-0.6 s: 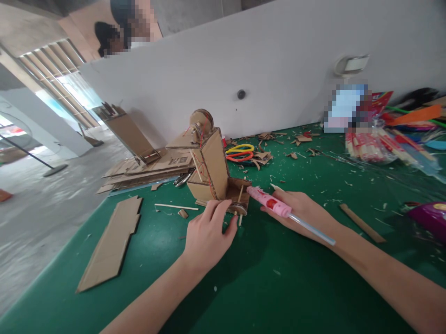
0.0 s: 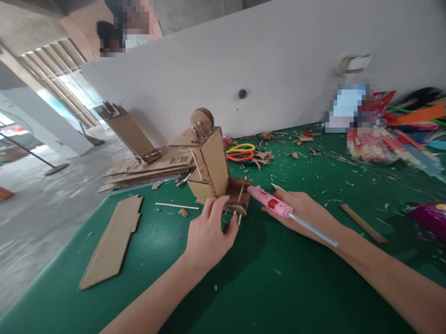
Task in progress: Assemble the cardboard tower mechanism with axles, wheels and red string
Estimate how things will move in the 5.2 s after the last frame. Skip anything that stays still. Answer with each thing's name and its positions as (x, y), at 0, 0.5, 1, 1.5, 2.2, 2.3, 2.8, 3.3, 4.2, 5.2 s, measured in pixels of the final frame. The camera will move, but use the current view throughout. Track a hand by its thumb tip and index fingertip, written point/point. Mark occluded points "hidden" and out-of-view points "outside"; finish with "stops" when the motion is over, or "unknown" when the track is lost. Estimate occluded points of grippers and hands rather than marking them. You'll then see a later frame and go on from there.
pink hot glue gun: (272, 203) (272, 203) (270, 203) (271, 203) (271, 203) (271, 203) (271, 203) (274, 201) (286, 228) (285, 227)
left hand: (231, 215)/(227, 201) (230, 217)/(230, 219) (229, 217)/(228, 225) (230, 217)/(226, 224) (232, 216)/(228, 225) (233, 214)/(230, 224) (235, 213)/(223, 227) (237, 231)/(236, 239) (222, 206)/(235, 203) (243, 218)/(236, 216)
right hand: (265, 206)/(271, 207) (265, 206)/(271, 206) (264, 207)/(270, 207) (265, 206)/(271, 208) (264, 206)/(272, 208) (264, 206)/(272, 209) (264, 207)/(273, 209) (266, 206)/(275, 207) (277, 236)/(286, 235) (276, 235)/(287, 235)

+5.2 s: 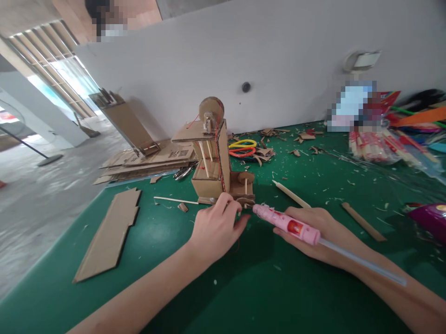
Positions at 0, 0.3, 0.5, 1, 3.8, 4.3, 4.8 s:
cardboard tower with pulley wheel and crank: (212, 161) (212, 161) (212, 161) (212, 162) (208, 169) (206, 168) (205, 168)
left hand: (244, 214)/(237, 212) (243, 210)/(241, 210) (243, 211)/(241, 211) (244, 210)/(241, 214) (229, 155)/(235, 161) (241, 170)/(244, 171) unknown
right hand: (278, 231)/(289, 232) (277, 229)/(291, 233) (277, 229)/(290, 233) (277, 229)/(292, 233) (281, 226)/(299, 231) (281, 225)/(299, 230) (281, 230)/(296, 232)

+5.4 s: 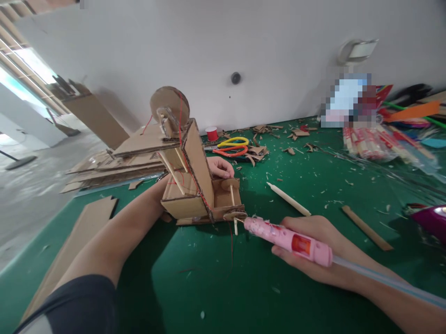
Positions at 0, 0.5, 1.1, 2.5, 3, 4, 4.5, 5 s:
right hand: (272, 248)/(292, 250) (273, 246)/(295, 250) (273, 246)/(296, 250) (269, 244)/(290, 249) (272, 245)/(293, 251) (274, 240)/(294, 249) stops

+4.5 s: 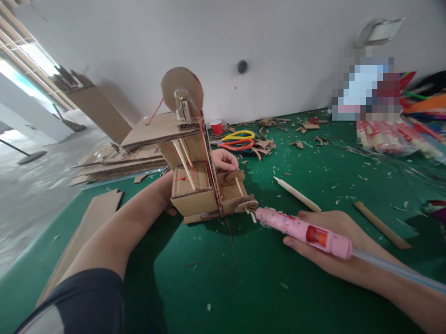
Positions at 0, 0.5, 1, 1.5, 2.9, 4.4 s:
pink hot glue gun: (304, 232) (305, 230) (313, 226) (348, 161) (295, 157) (322, 163)
cardboard tower with pulley wheel and crank: (195, 164) (195, 164) (194, 165) (193, 168) (184, 163) (164, 166)
right hand: (284, 235)/(306, 244) (284, 233)/(306, 243) (291, 231)/(306, 240) (330, 163)/(317, 178) (300, 185)/(314, 177) (174, 111)/(144, 7)

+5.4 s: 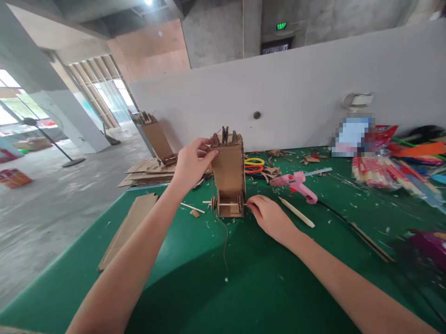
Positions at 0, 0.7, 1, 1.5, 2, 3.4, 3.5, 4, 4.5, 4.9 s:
red string: (215, 209) (211, 207) (200, 148) (227, 182) (262, 226) (236, 148) (233, 141) (237, 150) (238, 151) (224, 114)
left hand: (217, 153)/(215, 145) (205, 164)/(206, 165) (188, 163)/(188, 164) (185, 237)/(230, 210) outside/(316, 331) (225, 144)/(227, 126) (225, 145)/(228, 127) (225, 142)/(227, 121) (227, 143)/(228, 122) (226, 142)/(225, 126)
right hand: (250, 204)/(247, 208) (253, 203)/(250, 206) (253, 203)/(249, 206) (254, 205)/(250, 196) (231, 175)/(230, 168) (218, 118)/(216, 124) (220, 116)/(219, 121) (228, 121)/(226, 124) (239, 148)/(235, 146) (234, 123)/(228, 112)

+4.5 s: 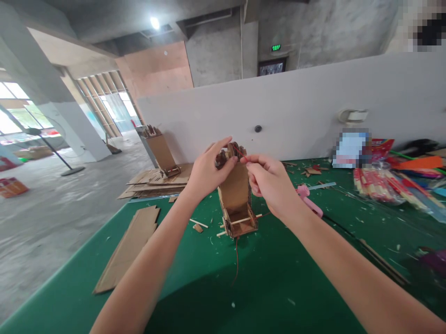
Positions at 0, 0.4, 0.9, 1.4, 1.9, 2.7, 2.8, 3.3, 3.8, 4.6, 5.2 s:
red string: (245, 167) (234, 135) (241, 158) (236, 183) (241, 209) (233, 250) (233, 250) (250, 240) (247, 260) (243, 252) (243, 252)
left hand: (234, 159)/(235, 139) (232, 158)/(232, 143) (232, 158)/(236, 140) (232, 159)/(235, 142) (228, 165)/(229, 137) (245, 219)/(240, 221) (243, 219)/(240, 222) (241, 222)/(238, 222) (242, 223)/(237, 222) (240, 218)/(233, 215) (236, 217)/(231, 216)
right hand: (246, 165)/(242, 163) (242, 142)/(236, 131) (245, 163)/(238, 155) (238, 194)/(230, 190) (242, 225)/(236, 226) (242, 229)/(239, 235) (242, 230)/(239, 237) (258, 254)/(264, 263) outside (243, 211)/(241, 210) (242, 209)/(246, 212)

